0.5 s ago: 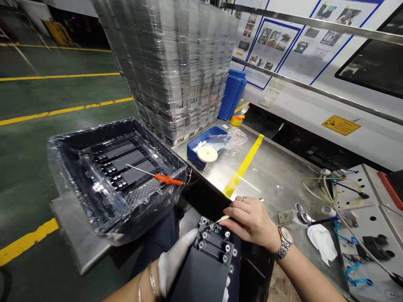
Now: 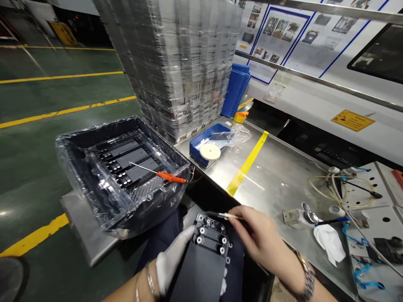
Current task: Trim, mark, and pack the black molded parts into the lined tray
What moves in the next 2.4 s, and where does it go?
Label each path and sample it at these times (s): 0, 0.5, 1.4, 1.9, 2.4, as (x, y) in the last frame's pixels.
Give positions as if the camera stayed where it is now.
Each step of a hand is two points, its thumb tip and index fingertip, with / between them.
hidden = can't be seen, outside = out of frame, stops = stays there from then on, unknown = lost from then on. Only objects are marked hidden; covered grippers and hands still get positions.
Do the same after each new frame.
black molded plastic part: hidden (200, 263) (188, 247) (193, 245) (200, 243)
slim metal trimming knife: (227, 216) (219, 246) (220, 229) (216, 226) (228, 226)
right hand: (233, 218)/(228, 218) (230, 253)/(220, 243) (233, 242)/(227, 229) (225, 238)/(219, 225) (237, 234)/(230, 220)

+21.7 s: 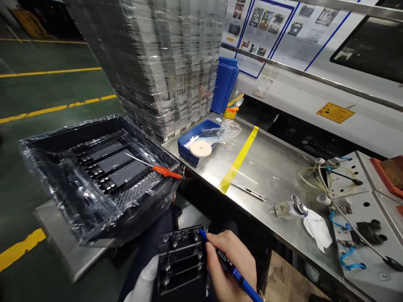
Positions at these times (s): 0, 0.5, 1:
blue marker pen: (229, 266) (223, 266) (211, 272)
right hand: (211, 246)/(205, 240) (207, 250)/(200, 246) (193, 255)/(187, 250)

